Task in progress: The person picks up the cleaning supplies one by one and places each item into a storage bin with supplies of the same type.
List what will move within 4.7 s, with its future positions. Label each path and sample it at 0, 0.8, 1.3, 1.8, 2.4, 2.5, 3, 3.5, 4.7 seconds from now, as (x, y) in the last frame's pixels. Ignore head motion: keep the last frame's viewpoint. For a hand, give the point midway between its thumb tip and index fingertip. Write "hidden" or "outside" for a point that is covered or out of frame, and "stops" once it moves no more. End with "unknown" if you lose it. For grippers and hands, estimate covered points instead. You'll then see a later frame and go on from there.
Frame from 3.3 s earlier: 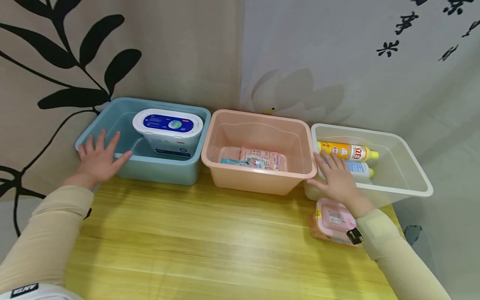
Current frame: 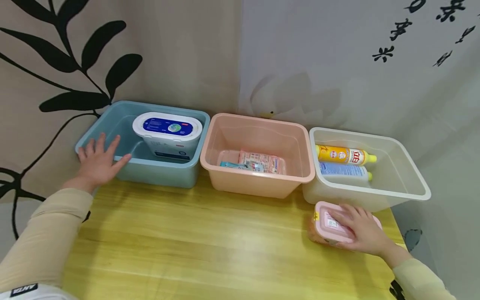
pink lidded laundry pod box: (343, 224) (336, 222) (327, 217) (315, 212) (289, 204) (284, 201) (261, 184) (243, 172) (203, 139)
right hand: (326, 226) (317, 227) (309, 222) (297, 218) (273, 209) (268, 205) (246, 190) (229, 177) (185, 134)

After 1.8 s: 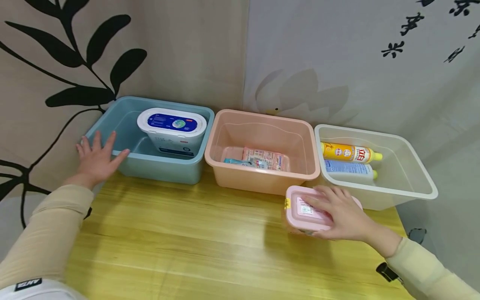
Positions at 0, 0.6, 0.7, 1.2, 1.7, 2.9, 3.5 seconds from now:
pink lidded laundry pod box: (321, 211) (296, 202) (291, 198) (270, 181) (253, 169) (212, 135) (190, 124)
right hand: (301, 216) (278, 207) (272, 203) (251, 187) (234, 174) (190, 131) (166, 120)

